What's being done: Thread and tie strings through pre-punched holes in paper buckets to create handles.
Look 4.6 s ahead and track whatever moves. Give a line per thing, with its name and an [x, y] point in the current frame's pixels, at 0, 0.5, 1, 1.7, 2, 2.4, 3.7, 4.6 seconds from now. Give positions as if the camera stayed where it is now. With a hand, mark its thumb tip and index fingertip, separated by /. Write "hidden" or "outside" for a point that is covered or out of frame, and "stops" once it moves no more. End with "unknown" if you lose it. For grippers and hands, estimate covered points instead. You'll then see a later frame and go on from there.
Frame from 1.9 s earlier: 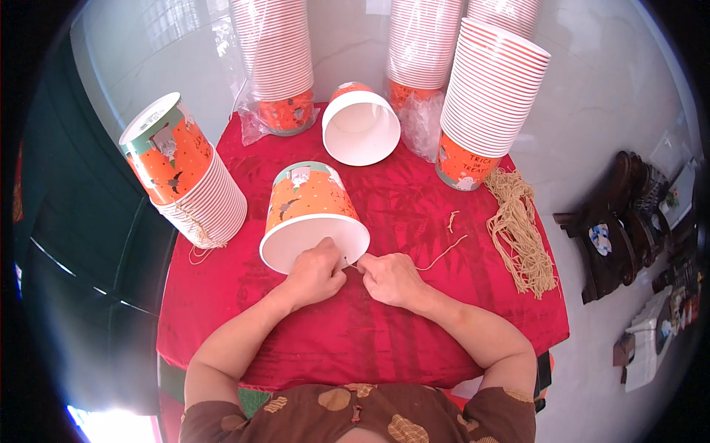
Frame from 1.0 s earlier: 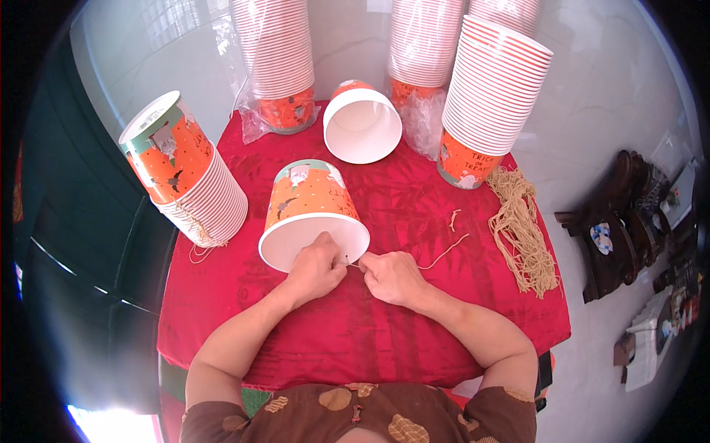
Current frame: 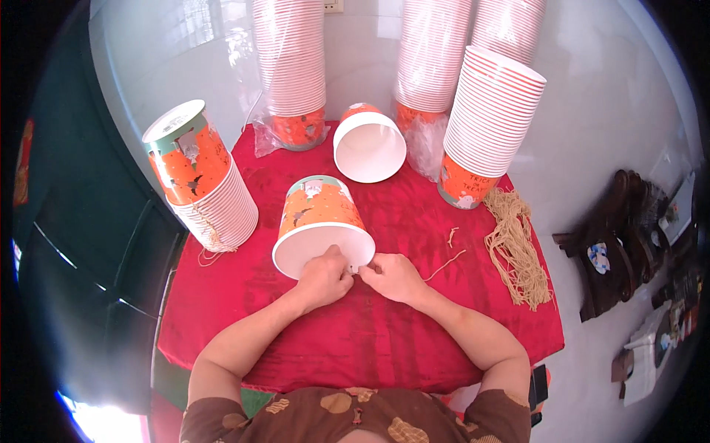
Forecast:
orange paper bucket: [323, 226] [333, 238] [330, 244] [300, 171] [307, 181] [310, 195] [297, 197] [307, 205]
piece of tan string: [430, 277] [452, 263] [435, 267] [343, 240] [310, 235] [320, 250] [338, 259] [326, 268]
left hand: [346, 274]/[340, 274] [317, 310]/[305, 310] [306, 273]/[290, 280] [298, 212]/[310, 212] [314, 226]/[333, 231] [318, 237]/[335, 240] [311, 235]/[328, 241] [309, 239]/[329, 263]
right hand: [366, 269]/[367, 273] [389, 230]/[396, 243] [365, 253]/[365, 256] [363, 263]/[369, 263] [364, 245]/[358, 245] [386, 226]/[380, 220] [398, 215]/[391, 210] [365, 245]/[361, 243]

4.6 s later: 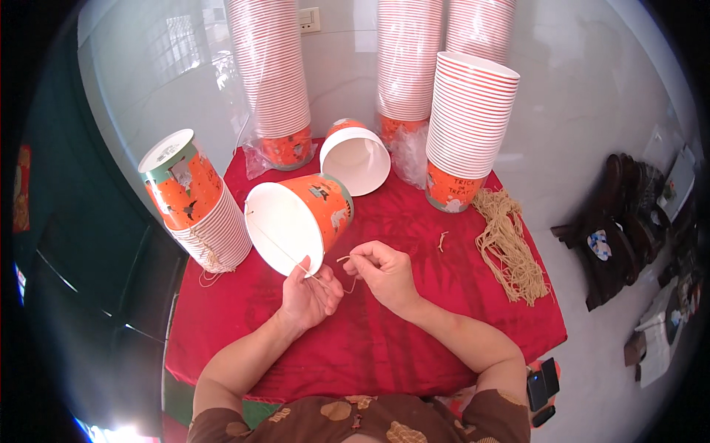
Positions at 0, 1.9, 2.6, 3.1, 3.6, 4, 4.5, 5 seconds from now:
orange paper bucket: [297, 223] [316, 229] [301, 227] [326, 225] [307, 247] [293, 245] [296, 247] [300, 248]
piece of tan string: [319, 281] [319, 284] [305, 268] [332, 282] [324, 275] [314, 265] [318, 271] [322, 299]
left hand: [302, 255]/[322, 276] [313, 263]/[335, 298] [309, 258]/[345, 277] [349, 281]/[356, 302] [332, 274]/[335, 267] [320, 269]/[322, 263] [332, 272]/[327, 269] [333, 275]/[328, 272]
right hand: [355, 256]/[351, 255] [352, 272]/[358, 272] [352, 259]/[349, 266] [360, 251]/[357, 260] [346, 267]/[346, 275] [336, 264]/[335, 270] [341, 269]/[336, 271] [354, 288]/[359, 287]

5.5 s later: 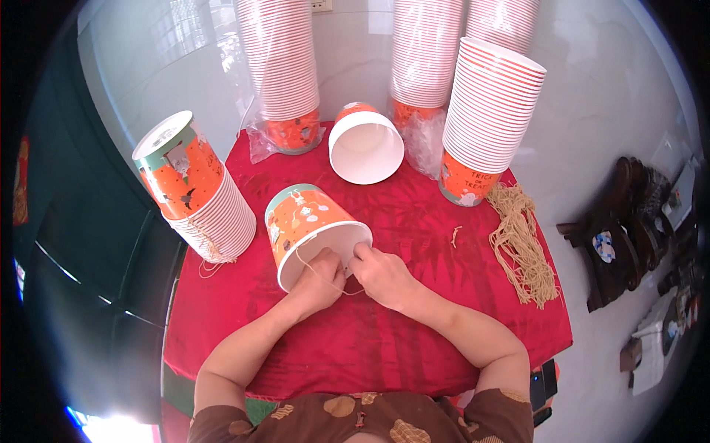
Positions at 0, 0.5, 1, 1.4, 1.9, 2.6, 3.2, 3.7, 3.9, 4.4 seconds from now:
piece of tan string: [331, 284] [337, 274] [335, 282] [337, 293] [325, 305] [326, 310] [330, 309] [328, 299] stops
left hand: [340, 270]/[336, 269] [346, 268]/[343, 273] [344, 271]/[341, 274] [348, 284]/[343, 279] [344, 280]/[342, 278] [341, 281]/[341, 278] stops
right hand: [360, 270]/[362, 270] [363, 273]/[361, 269] [356, 281]/[356, 278] [353, 279]/[355, 282] [333, 325]/[336, 323] [353, 274]/[352, 267] [353, 269]/[355, 270] [353, 279]/[354, 279] [351, 283]/[353, 285] [349, 274]/[353, 272]

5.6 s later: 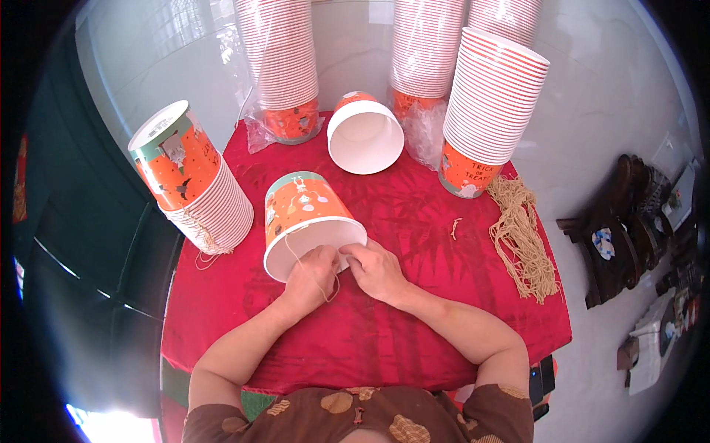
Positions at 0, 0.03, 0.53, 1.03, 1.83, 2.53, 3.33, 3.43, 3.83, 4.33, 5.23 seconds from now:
piece of tan string: [326, 298] [326, 298] [325, 298] [326, 289] [325, 282] [327, 283] [331, 271] [334, 266] [335, 267] [332, 270] [326, 265]
right hand: [350, 260]/[346, 251] [350, 260]/[346, 251] [347, 266]/[344, 258] [348, 266]/[349, 262] [353, 277]/[352, 271] [349, 277]/[351, 273] [356, 275]/[357, 274] [355, 275]/[357, 274] [354, 274]/[355, 273] [354, 274]/[351, 269] [345, 279]/[349, 271]

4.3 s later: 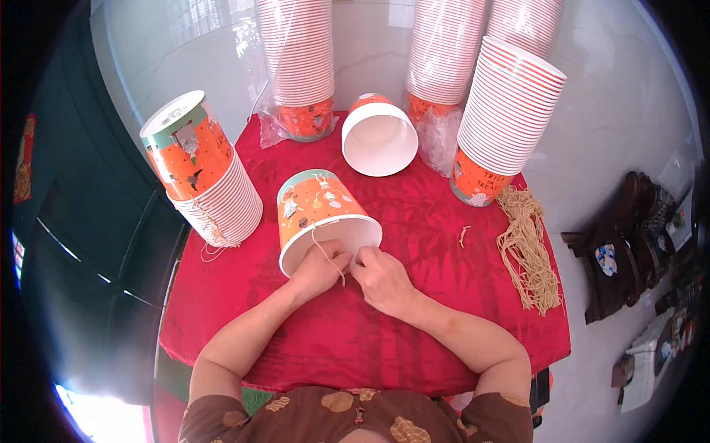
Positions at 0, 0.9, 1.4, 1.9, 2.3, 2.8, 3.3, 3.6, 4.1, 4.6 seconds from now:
piece of tan string: [339, 270] [333, 265] [340, 259] [342, 260] [340, 261] [345, 264] [348, 293] [347, 291] [346, 290] [343, 283]
left hand: [348, 255]/[345, 264] [348, 258]/[347, 267] [351, 258]/[346, 268] [344, 262]/[346, 266] [343, 265]/[346, 266] [350, 271]/[348, 270] stops

